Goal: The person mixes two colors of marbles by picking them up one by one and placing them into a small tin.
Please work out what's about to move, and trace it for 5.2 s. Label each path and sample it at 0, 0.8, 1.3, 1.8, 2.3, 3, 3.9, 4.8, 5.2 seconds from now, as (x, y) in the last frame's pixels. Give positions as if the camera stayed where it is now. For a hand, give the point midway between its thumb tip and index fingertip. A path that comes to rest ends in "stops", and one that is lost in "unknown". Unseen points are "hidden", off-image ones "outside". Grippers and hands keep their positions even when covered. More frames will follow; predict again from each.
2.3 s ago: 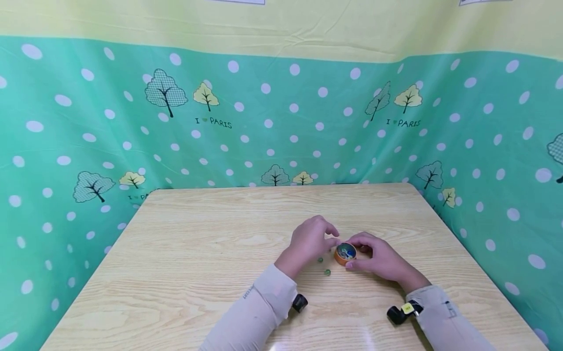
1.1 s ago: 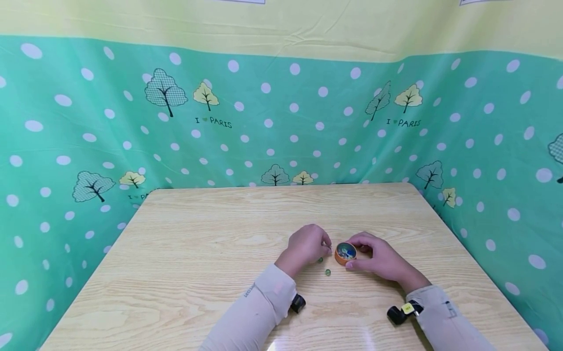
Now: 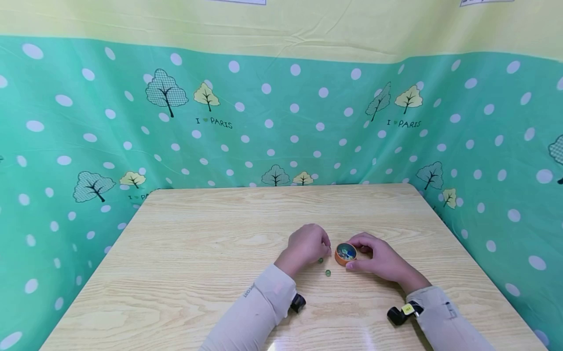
green glass marble: (330, 251) (331, 241) (336, 240) (342, 244) (346, 248) hidden hidden hidden hidden
left hand: (328, 252) (329, 242) (335, 242) (342, 247) (346, 251) stops

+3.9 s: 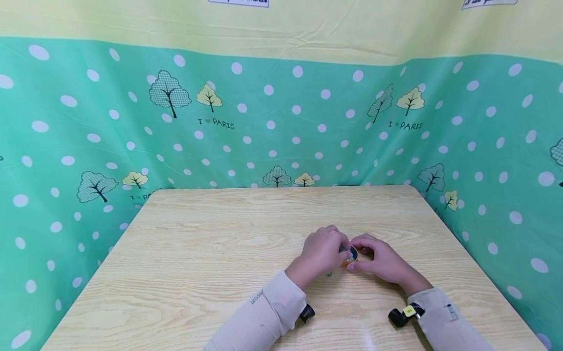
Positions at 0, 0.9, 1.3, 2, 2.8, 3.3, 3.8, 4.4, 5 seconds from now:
left hand: (348, 255) (348, 255) (348, 255) (349, 255) (329, 249) (324, 257) (322, 262) (320, 267) (319, 267)

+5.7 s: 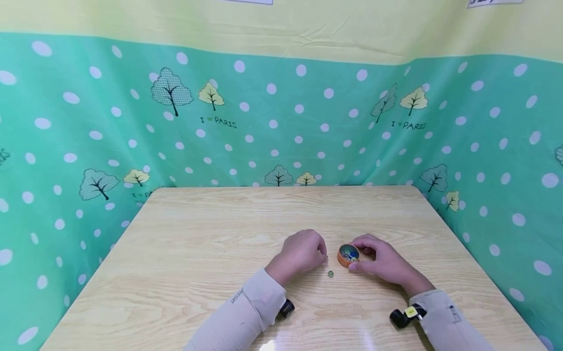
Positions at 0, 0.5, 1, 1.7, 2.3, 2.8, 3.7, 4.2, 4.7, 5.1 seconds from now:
green glass marble: hidden (334, 252) (341, 248) (343, 247) (346, 250) hidden hidden hidden hidden hidden
left hand: (323, 261) (331, 255) (339, 250) (343, 248) (347, 253) (348, 254) (350, 253) (350, 253) (345, 255) (339, 260)

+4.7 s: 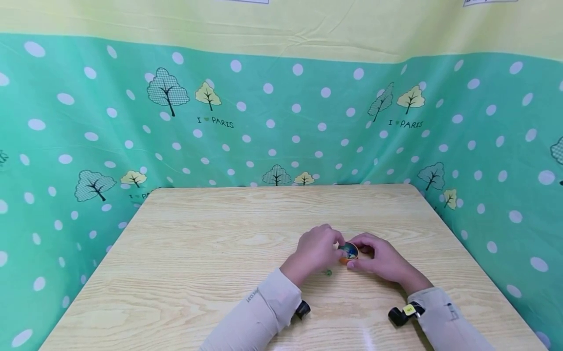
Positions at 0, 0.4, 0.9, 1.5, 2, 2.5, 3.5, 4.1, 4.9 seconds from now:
green glass marble: (328, 272) (328, 272) (328, 272) (329, 275) hidden hidden (331, 242) (338, 244) (344, 248)
left hand: (343, 254) (337, 259) (332, 271) (328, 278) (323, 269) (320, 260) (328, 245) (337, 244) (343, 250)

